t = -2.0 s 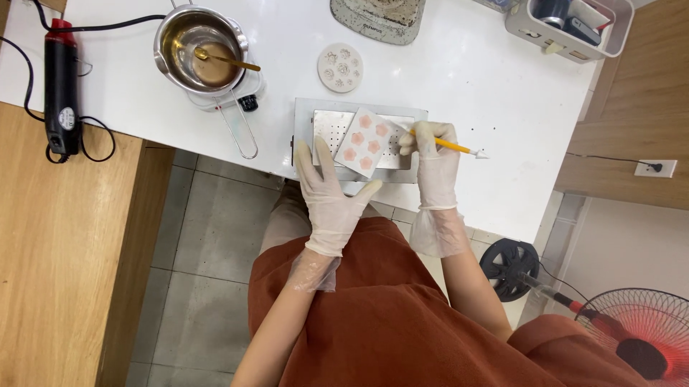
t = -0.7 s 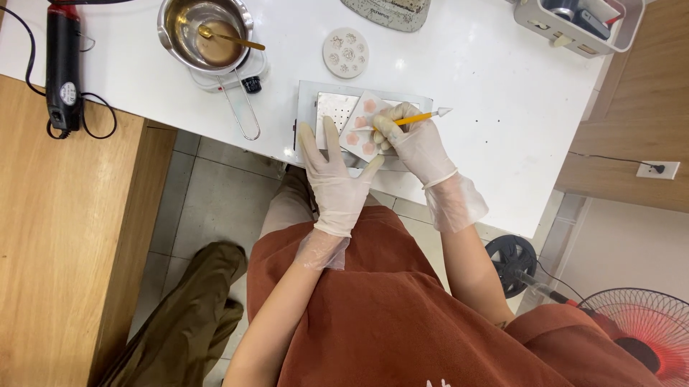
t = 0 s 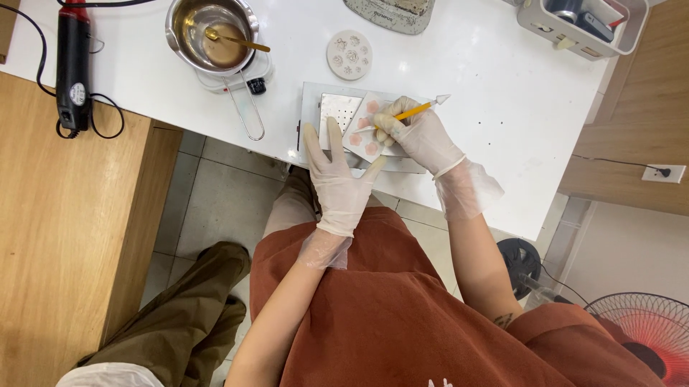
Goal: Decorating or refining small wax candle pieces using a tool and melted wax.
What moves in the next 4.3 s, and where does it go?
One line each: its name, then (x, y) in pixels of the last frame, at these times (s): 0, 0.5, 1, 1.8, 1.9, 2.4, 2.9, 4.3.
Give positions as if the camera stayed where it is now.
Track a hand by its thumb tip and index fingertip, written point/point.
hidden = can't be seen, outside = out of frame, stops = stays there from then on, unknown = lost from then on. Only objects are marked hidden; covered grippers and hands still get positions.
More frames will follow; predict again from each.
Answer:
yellow sculpting tool with white tips: (406, 114) (405, 110) (413, 102) (402, 108) (402, 108) (412, 103) (439, 92) (264, 116)
left hand: (383, 161)/(330, 121) (382, 160)/(330, 120) (382, 159)/(329, 118) (382, 159)/(328, 118) (382, 160)/(328, 119) (376, 166)/(320, 124) (278, 185)/(216, 167) (254, 124)/(273, 115)
right hand: (379, 115)/(385, 123) (378, 113)/(382, 122) (387, 103)/(391, 111) (374, 111)/(376, 119) (374, 113)/(376, 120) (387, 102)/(389, 113) (421, 77)/(409, 87) (256, 115)/(235, 90)

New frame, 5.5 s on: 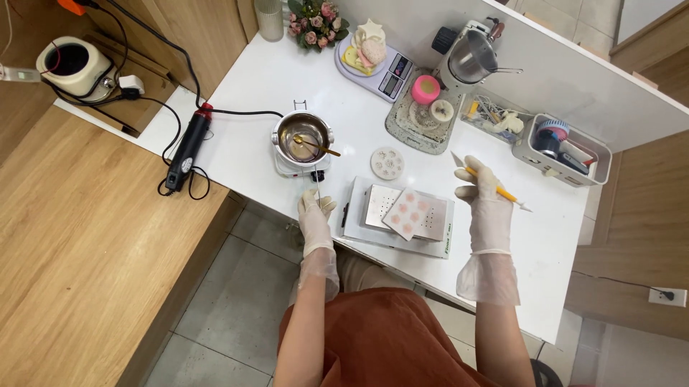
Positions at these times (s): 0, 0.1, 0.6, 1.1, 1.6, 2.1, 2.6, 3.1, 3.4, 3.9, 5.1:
yellow sculpting tool with white tips: (491, 184) (506, 185) (506, 206) (485, 224) (476, 212) (471, 201) (468, 196) (457, 194) (456, 194) (452, 194) (448, 192)
rectangular silicone mold with pink wax flowers: (408, 214) (408, 214) (408, 214) (408, 214) (417, 203) (415, 197) (415, 195) (424, 195) stops
left hand: (307, 191)/(315, 189) (304, 193)/(309, 194) (323, 233)/(316, 223) (401, 234)/(390, 207) (405, 240)/(391, 203) (407, 245)/(393, 206) (409, 249)/(394, 209) (406, 252)/(393, 213) stops
right hand: (482, 166)/(469, 159) (500, 168)/(484, 161) (509, 193)/(490, 184) (493, 209)/(465, 199) (483, 199)/(457, 190) (474, 186)/(448, 181) (464, 181)/(445, 183) (443, 187)/(433, 187) (440, 187)/(432, 186) (436, 189)/(427, 189) (433, 187)/(425, 188)

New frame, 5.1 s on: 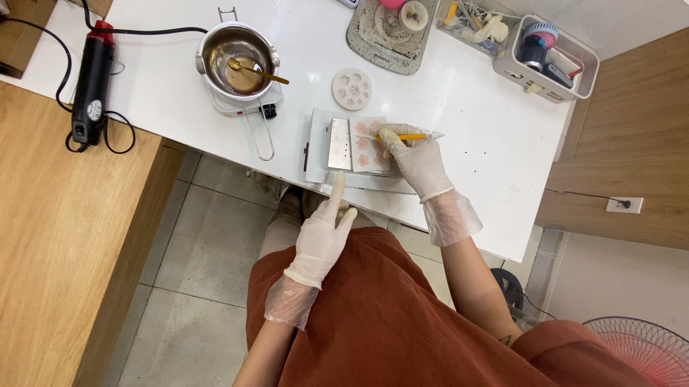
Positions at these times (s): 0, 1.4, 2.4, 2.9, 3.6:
yellow sculpting tool with white tips: (401, 137) (398, 114) (404, 119) (402, 124) (424, 93)
left hand: (354, 213)/(339, 172) (353, 213)/(338, 173) (353, 214)/(338, 175) (353, 214)/(340, 174) (325, 216)/(313, 189)
right hand: (383, 132)/(374, 133) (380, 110)/(372, 112) (383, 116)/(375, 120) (383, 121)/(375, 128) (407, 88)/(396, 89)

